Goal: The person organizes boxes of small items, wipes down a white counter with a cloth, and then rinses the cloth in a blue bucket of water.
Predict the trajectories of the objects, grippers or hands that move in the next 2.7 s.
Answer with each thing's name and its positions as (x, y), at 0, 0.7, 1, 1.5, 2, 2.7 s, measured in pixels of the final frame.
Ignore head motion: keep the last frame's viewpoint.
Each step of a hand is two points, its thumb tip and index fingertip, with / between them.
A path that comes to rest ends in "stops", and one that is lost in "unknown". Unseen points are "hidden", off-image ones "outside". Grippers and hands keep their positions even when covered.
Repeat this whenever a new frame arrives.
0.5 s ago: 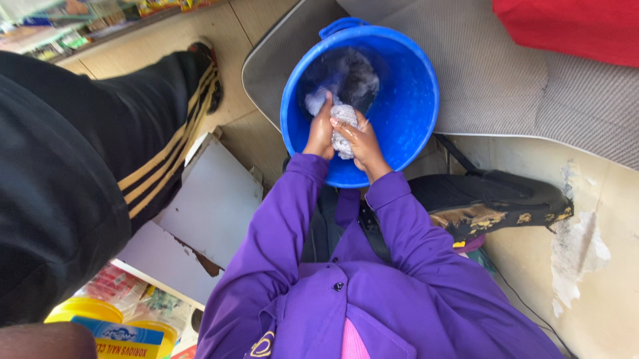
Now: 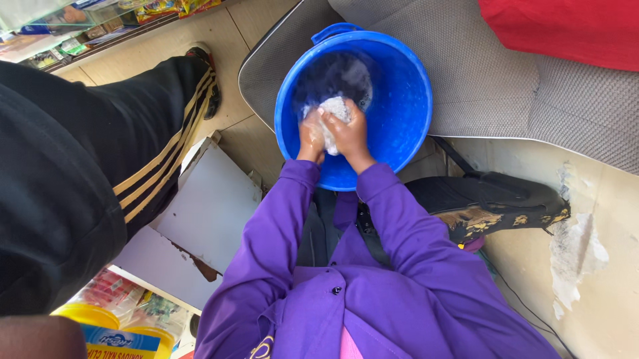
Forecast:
white knitted cloth: (332, 120) (320, 91) (330, 83) (353, 116) (347, 129) (341, 127)
left hand: (325, 109)/(331, 109) (316, 108)/(303, 112) (324, 105)/(303, 108) (350, 110)/(356, 112) (356, 155)/(353, 155) (353, 148)/(356, 146)
right hand: (319, 112)/(332, 105) (321, 99)/(323, 91) (320, 114)/(329, 107) (373, 98)/(352, 102) (336, 92)/(339, 89) (333, 98)/(343, 92)

